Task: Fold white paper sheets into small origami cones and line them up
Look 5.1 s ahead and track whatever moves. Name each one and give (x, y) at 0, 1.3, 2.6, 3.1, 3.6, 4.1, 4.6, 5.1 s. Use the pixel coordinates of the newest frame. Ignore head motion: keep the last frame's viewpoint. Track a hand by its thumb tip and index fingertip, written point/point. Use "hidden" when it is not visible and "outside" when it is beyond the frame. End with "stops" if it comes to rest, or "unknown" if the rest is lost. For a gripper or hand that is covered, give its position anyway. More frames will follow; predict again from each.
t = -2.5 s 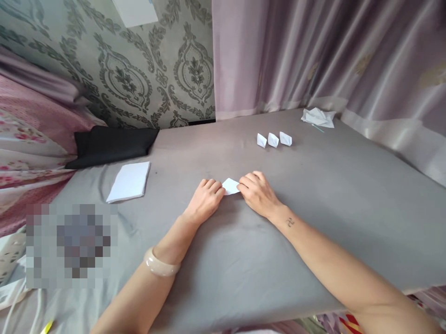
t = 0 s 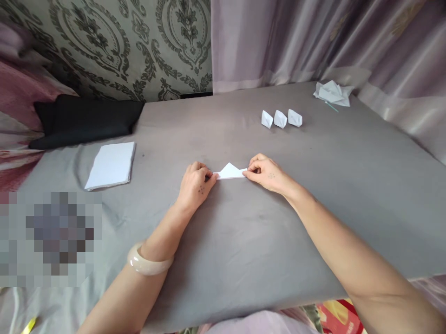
white folded paper sheet: (230, 172) (226, 172) (235, 162) (242, 170) (242, 170) (242, 158) stops
left hand: (216, 175)/(213, 179) (208, 187)/(216, 184) (232, 157)/(234, 159) (242, 163)/(243, 162) (240, 161)/(242, 160) (239, 160)/(240, 154) (239, 159)/(242, 153) (241, 159)/(245, 154)
right hand: (244, 172)/(251, 178) (226, 189)/(221, 176) (263, 151)/(250, 155) (247, 165)/(244, 166) (251, 168)/(246, 166) (249, 171)/(239, 158) (246, 171)/(239, 151) (246, 164)/(238, 155)

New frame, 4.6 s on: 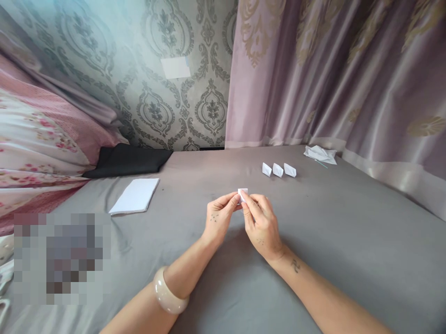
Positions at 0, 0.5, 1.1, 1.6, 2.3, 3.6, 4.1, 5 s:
white folded paper sheet: (242, 195) (242, 195) (245, 204) (246, 207) (249, 209) (245, 216) (243, 219) (238, 224)
left hand: (241, 197)/(243, 192) (242, 196)/(245, 193) (248, 201)/(250, 197) (247, 200)/(250, 196) (250, 203)/(251, 196) (242, 197)/(243, 201) (240, 201)/(240, 206) (239, 204)/(241, 204)
right hand: (246, 207)/(240, 190) (246, 200)/(239, 193) (248, 196)/(246, 197) (247, 197)/(245, 197) (248, 196)/(246, 200) (246, 201)/(243, 200) (244, 203)/(241, 202) (247, 214)/(236, 202)

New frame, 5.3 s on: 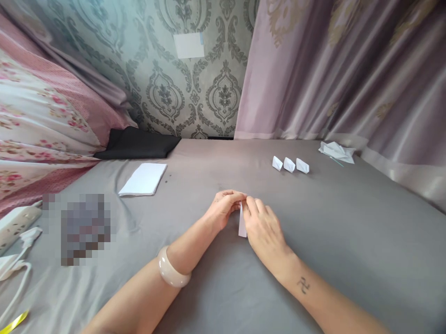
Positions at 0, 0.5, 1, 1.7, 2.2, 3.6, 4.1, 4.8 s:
white folded paper sheet: (242, 220) (253, 215) (254, 218) (254, 220) (246, 207) (257, 200) (263, 205) (263, 210)
left hand: (247, 197)/(244, 198) (254, 194)/(253, 197) (257, 196)/(255, 201) (258, 197)/(255, 201) (246, 193)/(243, 196) (254, 192)/(256, 193) (259, 197)/(263, 197) (257, 195)/(260, 197)
right hand: (253, 214)/(243, 204) (257, 195)/(249, 203) (254, 199)/(248, 200) (254, 202)/(252, 206) (264, 210)/(250, 190) (264, 198)/(261, 197) (264, 195)/(260, 196) (266, 198)/(259, 196)

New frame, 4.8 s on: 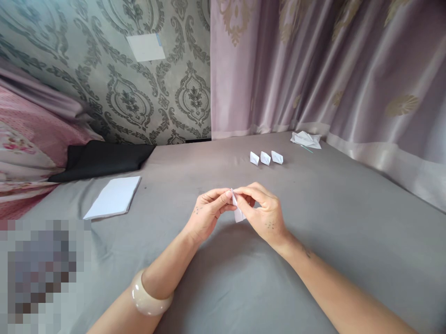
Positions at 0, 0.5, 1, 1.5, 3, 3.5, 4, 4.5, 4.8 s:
white folded paper sheet: (238, 208) (236, 208) (234, 210) (234, 207) (233, 192) (233, 192) (234, 200) (235, 202) (237, 208)
right hand: (239, 196)/(233, 195) (241, 199)/(230, 196) (241, 205)/(226, 195) (243, 206)/(226, 204) (240, 198)/(233, 193) (239, 199)/(231, 194) (238, 201)/(233, 209) (234, 200)/(232, 201) (237, 195)/(233, 201)

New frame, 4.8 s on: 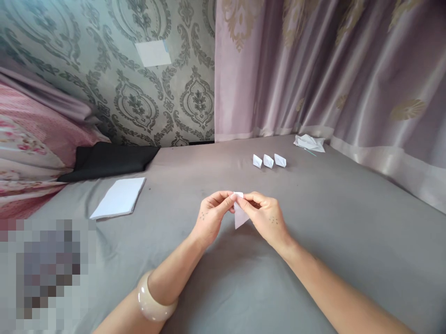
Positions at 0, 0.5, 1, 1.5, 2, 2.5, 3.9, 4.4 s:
white folded paper sheet: (240, 211) (233, 215) (235, 213) (232, 214) (234, 215) (239, 220) (236, 228) (234, 225)
left hand: (236, 196)/(237, 199) (232, 195)/(232, 201) (234, 196)/(234, 197) (234, 196)/(232, 197) (233, 196)/(232, 197) (238, 199)/(238, 200) (237, 198)/(226, 212) (233, 200)/(226, 211)
right hand: (240, 198)/(236, 204) (237, 203)/(229, 198) (239, 200)/(232, 194) (237, 201)/(232, 194) (235, 199)/(232, 194) (235, 200)/(234, 202) (233, 205)/(236, 216) (230, 207)/(231, 215)

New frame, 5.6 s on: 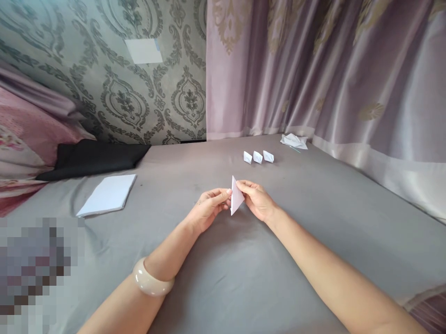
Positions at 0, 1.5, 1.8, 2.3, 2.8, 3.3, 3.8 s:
white folded paper sheet: (236, 196) (221, 191) (219, 193) (219, 190) (227, 197) (234, 201) (227, 196)
left hand: (232, 191)/(234, 197) (220, 195)/(223, 181) (223, 191)/(225, 184) (224, 191)/(225, 181) (231, 194)/(227, 180) (228, 193)/(235, 194) (228, 189)/(231, 191)
right hand: (237, 182)/(235, 187) (228, 196)/(230, 203) (231, 195)/(231, 203) (236, 199)/(232, 197) (232, 185)/(228, 189) (234, 190)/(233, 194) (231, 190)/(227, 193)

